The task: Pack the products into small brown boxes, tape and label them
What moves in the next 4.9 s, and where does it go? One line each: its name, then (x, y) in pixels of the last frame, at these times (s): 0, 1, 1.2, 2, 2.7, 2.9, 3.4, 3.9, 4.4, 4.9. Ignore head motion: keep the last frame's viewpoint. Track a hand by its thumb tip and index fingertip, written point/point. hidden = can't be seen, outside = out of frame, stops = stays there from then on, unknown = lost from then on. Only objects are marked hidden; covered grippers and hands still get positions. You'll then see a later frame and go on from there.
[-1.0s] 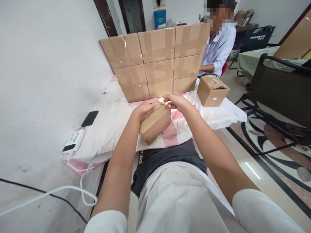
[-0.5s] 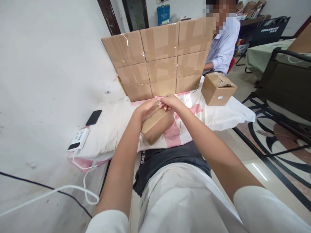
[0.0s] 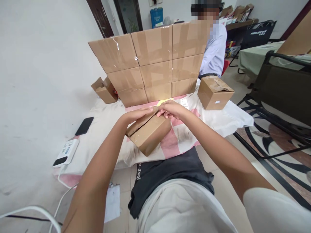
small brown cardboard box: (150, 132) (162, 121) (161, 119) (160, 117) (162, 118) (162, 119) (162, 121) (163, 121) stops
strip of clear tape: hidden (148, 107) (148, 107) (150, 109) (151, 109) (152, 109) (152, 109) (151, 109) (153, 109) (155, 110)
left hand: (155, 111)/(156, 109) (167, 121)/(167, 115) (165, 119)/(165, 114) (164, 119)/(164, 114) (164, 121)/(164, 114) (164, 121)/(163, 115) (152, 117)/(151, 111) (152, 118)/(151, 111) (152, 117)/(152, 112) (154, 118)/(154, 112)
right hand: (158, 112)/(161, 111) (151, 108)/(157, 103) (151, 108)/(157, 104) (152, 110)/(157, 104) (152, 112)/(158, 106) (153, 111)/(160, 105) (156, 107)/(165, 106) (154, 105)/(159, 104) (155, 107)/(158, 110) (155, 108)/(159, 109)

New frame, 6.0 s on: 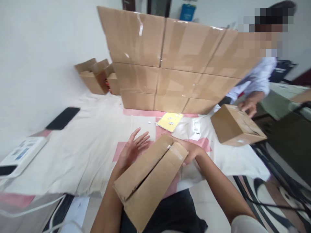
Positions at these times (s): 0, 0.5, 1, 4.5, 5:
small brown cardboard box: (150, 180) (300, 186) (242, 135) (231, 115) (231, 115)
left hand: (131, 138)/(140, 129) (136, 140)/(146, 135) (137, 141)/(145, 136) unknown
right hand: (185, 169)/(163, 139) outside (238, 151)/(271, 156) unknown

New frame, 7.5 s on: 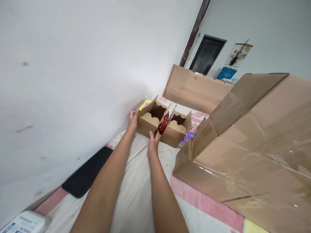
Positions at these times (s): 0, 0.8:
yellow snack box: (144, 105) (135, 123)

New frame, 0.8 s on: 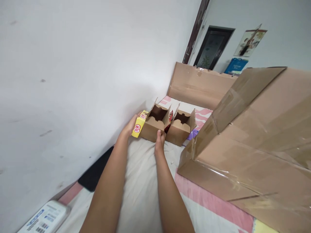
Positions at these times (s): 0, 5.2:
left hand: (141, 114)/(145, 113) outside

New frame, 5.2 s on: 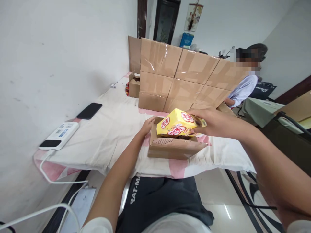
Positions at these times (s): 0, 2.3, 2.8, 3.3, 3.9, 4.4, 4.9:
small brown cardboard box with torn flap: (174, 142) hidden (179, 126) (184, 118) (186, 116) (189, 118) (189, 120)
yellow snack box: (177, 124) (166, 131) (174, 128) stops
right hand: (192, 130)/(185, 121) (169, 121)/(164, 126) (190, 138)/(188, 143) (205, 138)/(193, 129) (191, 134)/(197, 122) (206, 127)/(201, 131) (200, 130)/(205, 131)

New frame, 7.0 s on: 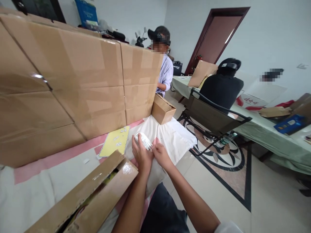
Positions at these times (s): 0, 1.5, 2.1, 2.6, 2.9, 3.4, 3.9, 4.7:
white tape dispenser: (145, 142) (145, 141) (145, 143) (143, 143) (144, 142) (145, 146) (143, 146) (150, 148)
strip of clear tape: hidden (157, 154) (158, 153) (161, 148) (159, 151) (156, 153) (156, 154) (135, 181)
left hand: (151, 143)/(139, 134) (153, 142)/(139, 134) (153, 143)/(139, 133) (153, 143)/(138, 132) (152, 143)/(141, 132) (151, 151)/(138, 135) (149, 149)/(136, 135) (110, 223)/(120, 223)
right hand: (152, 147)/(153, 153) (162, 157)/(165, 165) (160, 151)/(164, 157) (161, 146)/(169, 148) (159, 150)/(167, 153) (156, 152)/(165, 158) (155, 153)/(162, 160) (145, 179)/(156, 189)

